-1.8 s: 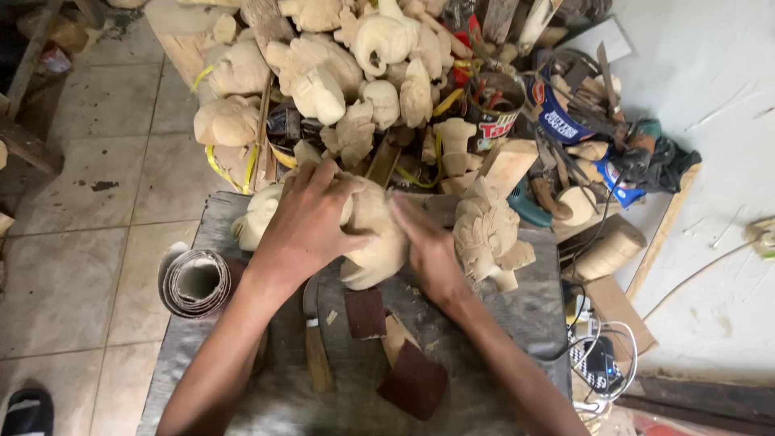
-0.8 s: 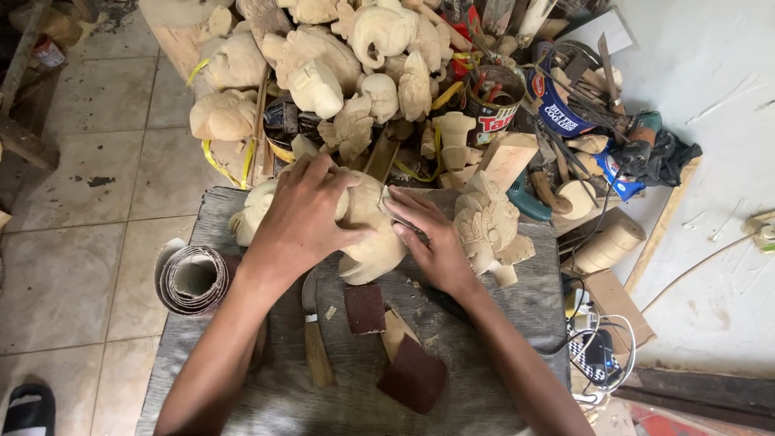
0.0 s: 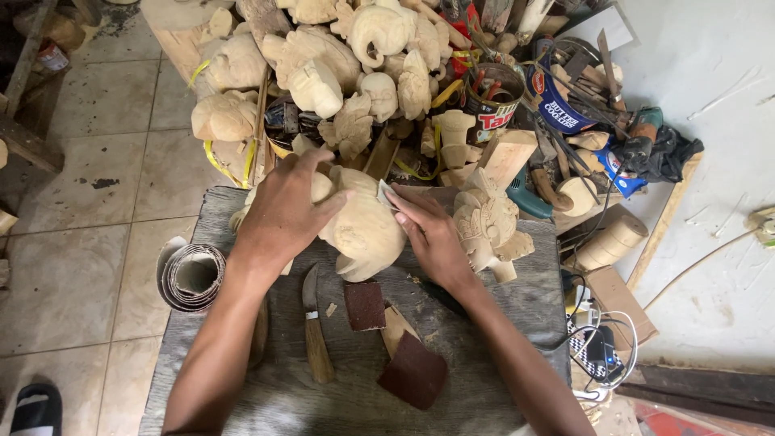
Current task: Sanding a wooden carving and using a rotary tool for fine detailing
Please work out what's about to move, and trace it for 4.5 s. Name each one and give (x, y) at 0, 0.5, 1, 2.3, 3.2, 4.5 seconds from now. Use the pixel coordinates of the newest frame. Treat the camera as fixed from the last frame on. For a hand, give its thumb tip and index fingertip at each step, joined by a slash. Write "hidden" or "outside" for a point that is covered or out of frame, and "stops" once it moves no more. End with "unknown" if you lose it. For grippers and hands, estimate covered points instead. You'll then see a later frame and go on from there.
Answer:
carved wooden head with a rounded knob: (361, 222) (380, 233) (375, 229) (383, 218) (378, 220) (376, 221)
small folded pale sandpaper piece: (385, 193) (395, 188) (393, 191) (400, 212) (390, 198) (384, 203)
left hand: (340, 192)/(328, 157) (360, 188)/(364, 181) (393, 273)/(378, 184) (386, 273)/(373, 170) (385, 271)/(362, 167) (383, 277)/(361, 169)
right hand: (400, 215)/(385, 192) (422, 208)/(404, 185) (408, 210)/(393, 189) (414, 227)/(398, 217) (404, 222)/(386, 214) (401, 226)/(389, 219)

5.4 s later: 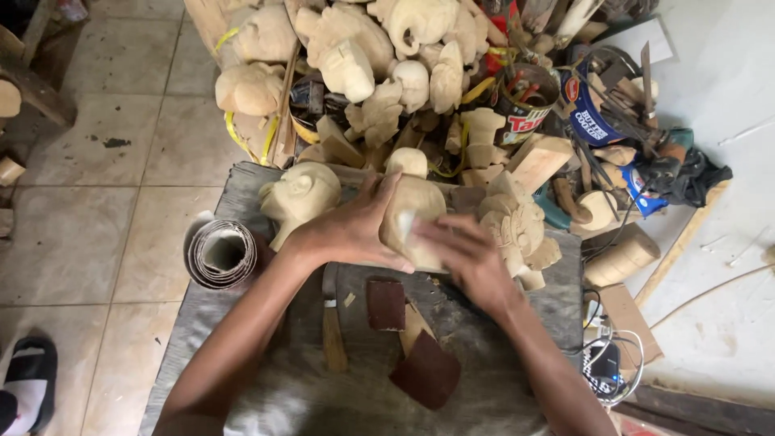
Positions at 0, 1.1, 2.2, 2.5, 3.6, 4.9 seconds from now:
small folded pale sandpaper piece: (407, 225) (424, 214) (421, 205) (427, 201) (428, 209) (436, 196)
right hand: (433, 263)/(418, 243) (444, 242)/(434, 228) (440, 233)/(427, 219) (443, 220)/(433, 207) (437, 229)/(421, 214) (447, 227)/(429, 207)

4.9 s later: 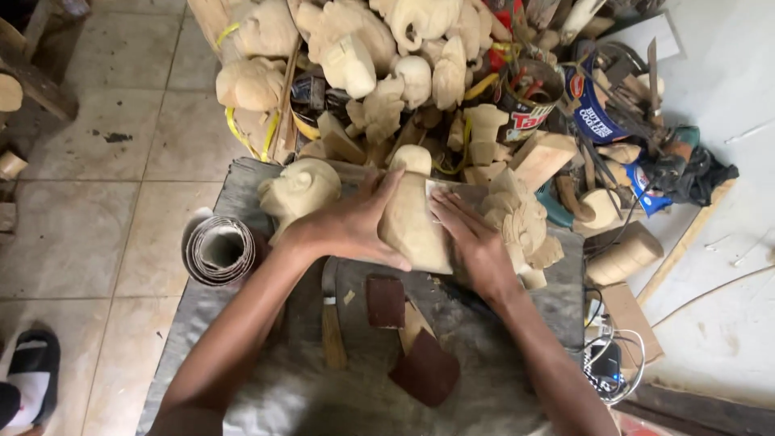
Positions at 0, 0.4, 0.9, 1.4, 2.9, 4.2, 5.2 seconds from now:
small folded pale sandpaper piece: (435, 193) (409, 216) (405, 221) (409, 215) (403, 218) (408, 211) (419, 205)
right hand: (446, 225)/(428, 205) (428, 251)/(404, 236) (424, 256)/(404, 243) (423, 253)/(407, 236) (422, 259)/(405, 238) (426, 243)/(411, 229) (433, 246)/(420, 230)

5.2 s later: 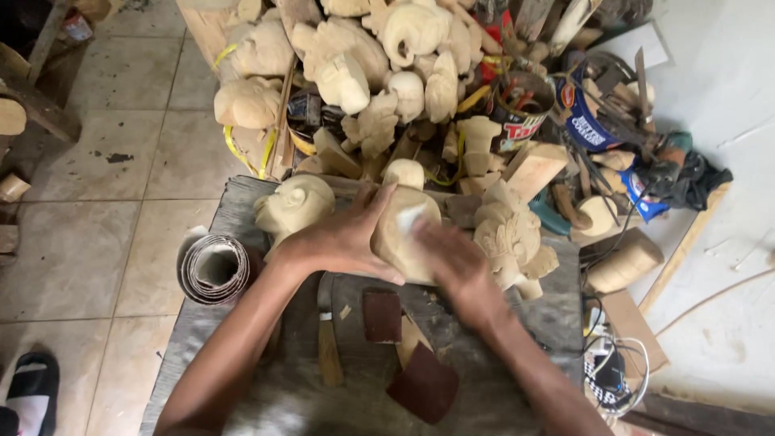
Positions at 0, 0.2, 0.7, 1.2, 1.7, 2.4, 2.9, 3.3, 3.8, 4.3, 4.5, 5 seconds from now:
small folded pale sandpaper piece: (411, 219) (425, 206) (428, 206) (427, 199) (429, 203) (423, 205) (413, 208) (403, 220) (403, 217) (411, 213) (427, 198) (429, 197)
right hand: (425, 260)/(412, 244) (431, 245)/(420, 225) (430, 239)/(423, 224) (435, 229)/(425, 213) (439, 237)/(426, 223) (425, 260)/(410, 244) (434, 240)/(420, 224) (420, 258)/(407, 240) (422, 250)/(409, 234) (429, 247)/(416, 232) (431, 232)/(427, 217) (438, 229)/(429, 215)

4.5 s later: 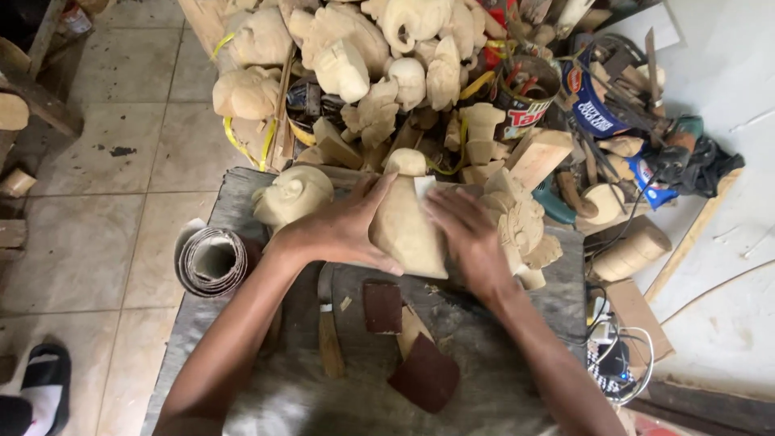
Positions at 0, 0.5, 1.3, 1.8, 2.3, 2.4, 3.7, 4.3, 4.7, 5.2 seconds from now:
small folded pale sandpaper piece: (425, 187) (427, 185) (420, 189) (424, 184) (417, 191) (406, 199) (414, 196) (421, 184) stops
right hand: (428, 221)/(424, 206) (436, 218)/(427, 204) (433, 222)/(426, 210) (438, 218)/(427, 206) (438, 233)/(428, 216) (423, 238)/(411, 223) (429, 232)/(424, 218) (444, 226)/(437, 218) (431, 240)/(415, 224) (436, 218)/(428, 200)

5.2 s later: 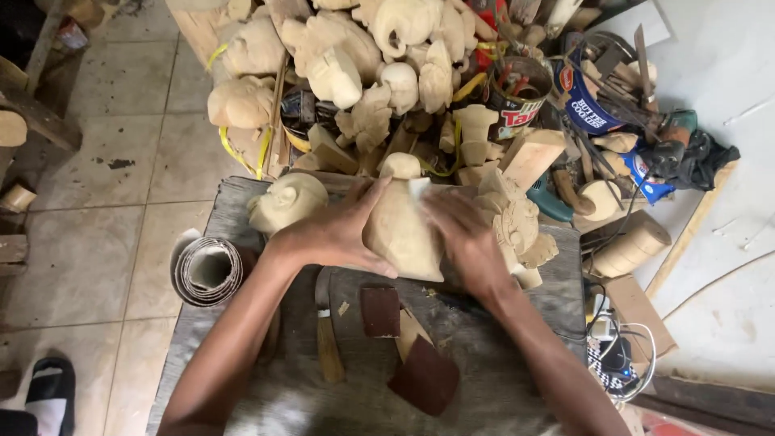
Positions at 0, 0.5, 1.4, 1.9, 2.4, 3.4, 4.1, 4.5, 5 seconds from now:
small folded pale sandpaper piece: (419, 189) (419, 196) (425, 201) (400, 217) (421, 193) (397, 209) (393, 223) (411, 199) (398, 204)
left hand: (400, 283)/(392, 172) (399, 287)/(393, 173) (416, 278)/(386, 189) (404, 273)/(383, 193) (401, 278)/(380, 192) (389, 290)/(380, 202) (396, 292)/(384, 200) (397, 289)/(384, 200) (402, 283)/(384, 198)
right hand: (431, 223)/(422, 206) (433, 231)/(424, 212) (428, 233)/(417, 215) (410, 257)/(397, 244) (438, 224)/(419, 209) (397, 271)/(383, 249) (436, 217)/(426, 199) (438, 221)/(431, 207) (418, 241)/(408, 222)

